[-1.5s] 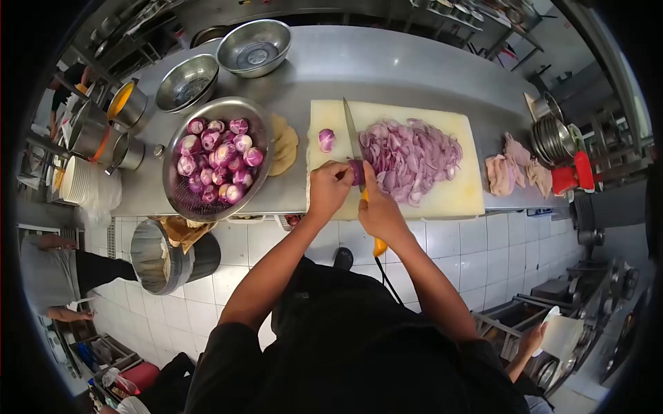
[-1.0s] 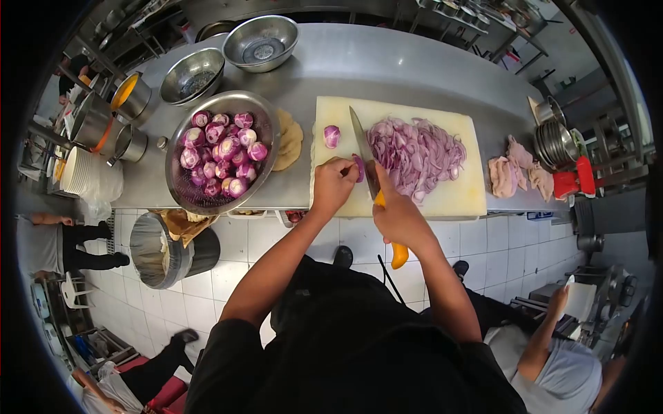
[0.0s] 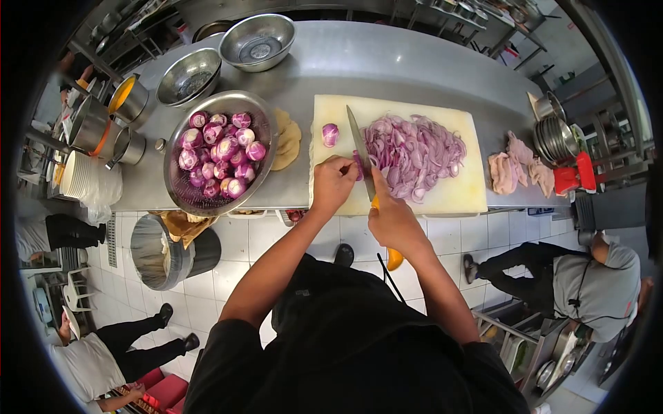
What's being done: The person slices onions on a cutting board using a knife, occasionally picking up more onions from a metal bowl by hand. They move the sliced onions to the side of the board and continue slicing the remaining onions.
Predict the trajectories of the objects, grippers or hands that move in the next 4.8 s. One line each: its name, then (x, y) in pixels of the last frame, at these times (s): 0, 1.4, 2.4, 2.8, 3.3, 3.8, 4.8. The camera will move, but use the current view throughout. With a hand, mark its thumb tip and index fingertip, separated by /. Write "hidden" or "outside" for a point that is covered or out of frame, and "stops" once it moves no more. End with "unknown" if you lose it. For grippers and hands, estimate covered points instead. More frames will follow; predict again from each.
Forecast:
knife with yellow handle: (370, 186) (361, 157) (368, 183) (369, 186) (372, 190) (365, 176) (370, 191)
right hand: (376, 211)/(379, 167) (364, 183)/(371, 142) (371, 211)/(377, 166) (373, 210)/(377, 166) (380, 212)/(381, 169) (367, 205)/(373, 162) (375, 215)/(380, 173)

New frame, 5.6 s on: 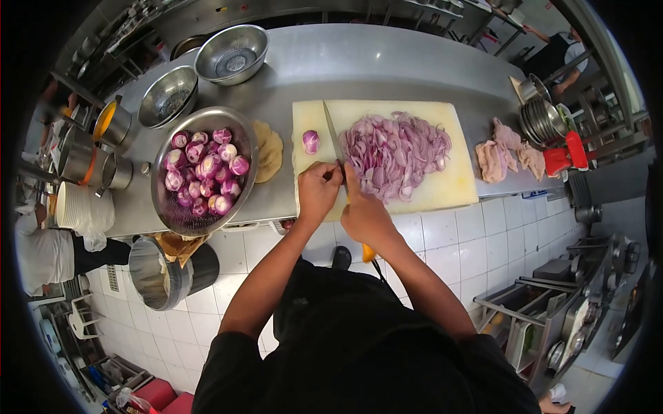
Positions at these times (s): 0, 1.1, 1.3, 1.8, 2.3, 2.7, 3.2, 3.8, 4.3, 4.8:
knife with yellow handle: (346, 180) (355, 186) (358, 181) (359, 188) (343, 167) (354, 182) (349, 165) (341, 158) (351, 181) (350, 175)
peeled red onion half: (311, 142) (316, 146) (331, 163) stops
left hand: (338, 172)/(336, 169) (317, 157)/(318, 134) (332, 173)/(332, 151) (334, 170)/(330, 157) (334, 170)/(330, 156) (331, 164)/(329, 156) stops
right hand: (349, 210)/(353, 165) (360, 216)/(364, 174) (364, 208)/(366, 167) (363, 207)/(364, 167) (348, 192)/(350, 152) (359, 200)/(358, 159) (355, 184)/(354, 145) (346, 179)/(346, 140) (358, 202)/(356, 159) (356, 195)/(355, 154)

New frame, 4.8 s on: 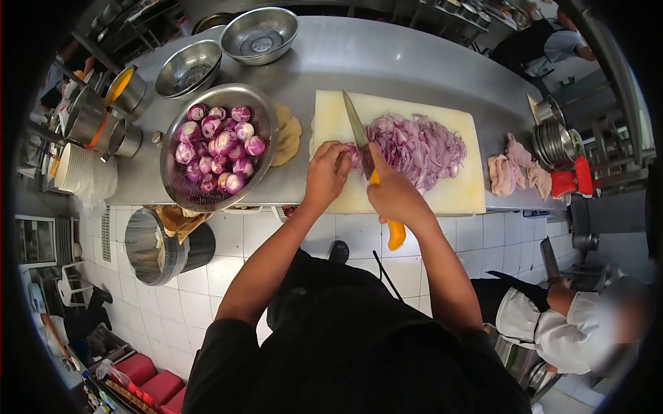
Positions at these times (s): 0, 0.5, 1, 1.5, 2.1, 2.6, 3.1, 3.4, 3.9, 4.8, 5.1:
knife with yellow handle: (370, 169) (357, 162) (368, 175) (362, 154) (359, 166) (365, 158) (368, 179) (371, 186) (362, 174) (357, 157) (365, 181)
right hand: (373, 189)/(376, 149) (363, 186)/(367, 147) (373, 196)/(374, 157) (367, 175)/(369, 136) (364, 188)/(365, 147) (369, 181)/(371, 143) (372, 202)/(374, 161) (376, 210)/(377, 166) (366, 196)/(369, 155) (363, 186)/(365, 143) (370, 204)/(372, 160)

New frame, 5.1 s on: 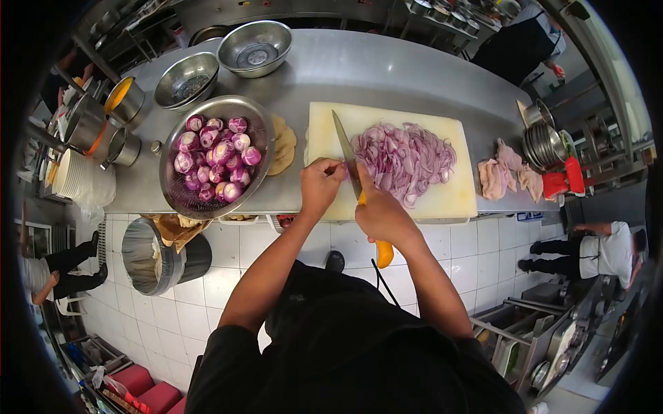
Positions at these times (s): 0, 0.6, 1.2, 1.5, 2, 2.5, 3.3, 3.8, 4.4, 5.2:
knife with yellow handle: (357, 187) (359, 185) (349, 169) (357, 187) (351, 181) (363, 160) (370, 178) (367, 189) stops
peeled red onion: hidden hidden hidden hidden hidden hidden hidden hidden (300, 145) (342, 164)
left hand: (341, 167)/(340, 166) (341, 166)/(340, 166) (341, 166)/(340, 165) (341, 167)/(340, 166) (340, 166)/(340, 164) (344, 168)/(344, 164) (261, 179)/(256, 164) (194, 154)/(184, 132) (299, 156)/(293, 133) (342, 169)/(338, 153)
right hand: (363, 209)/(364, 168) (361, 206)/(365, 164) (355, 194)/(357, 153) (356, 206)/(364, 166) (353, 202)/(359, 164) (364, 183)/(370, 145) (376, 201)/(376, 164) (373, 212)/(373, 177) (377, 211)/(378, 174) (376, 214)/(377, 173)

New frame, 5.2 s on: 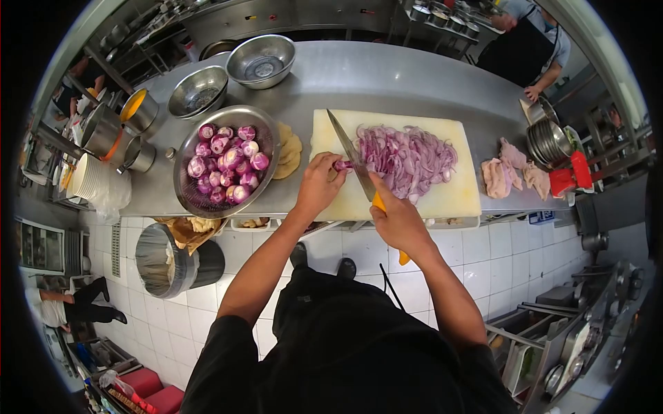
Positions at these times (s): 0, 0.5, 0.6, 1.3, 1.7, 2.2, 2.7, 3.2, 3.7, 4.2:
knife with yellow handle: (369, 188) (363, 183) (359, 178) (375, 169) (404, 184) (378, 193) (359, 200) (373, 194) (368, 186) (361, 172)
peeled red onion: (343, 165) (345, 162) (345, 161) (354, 161) (361, 161) (346, 157) (333, 179) (348, 176) stops
left hand: (344, 171)/(339, 156) (344, 170)/(341, 157) (342, 169)/(339, 157) (329, 136)/(329, 121) (353, 159)/(358, 145) (340, 163)/(344, 148) (335, 190)/(334, 180) (344, 186)/(346, 171) (349, 181)/(348, 168) (349, 178)/(348, 167)
right hand: (375, 211)/(375, 172) (367, 202)/(368, 163) (363, 200)/(363, 162) (375, 191)/(382, 155) (402, 209)/(412, 175) (379, 215)/(386, 179) (355, 222)/(368, 190) (376, 215)/(383, 181) (371, 207)/(375, 171) (364, 193)/(367, 157)

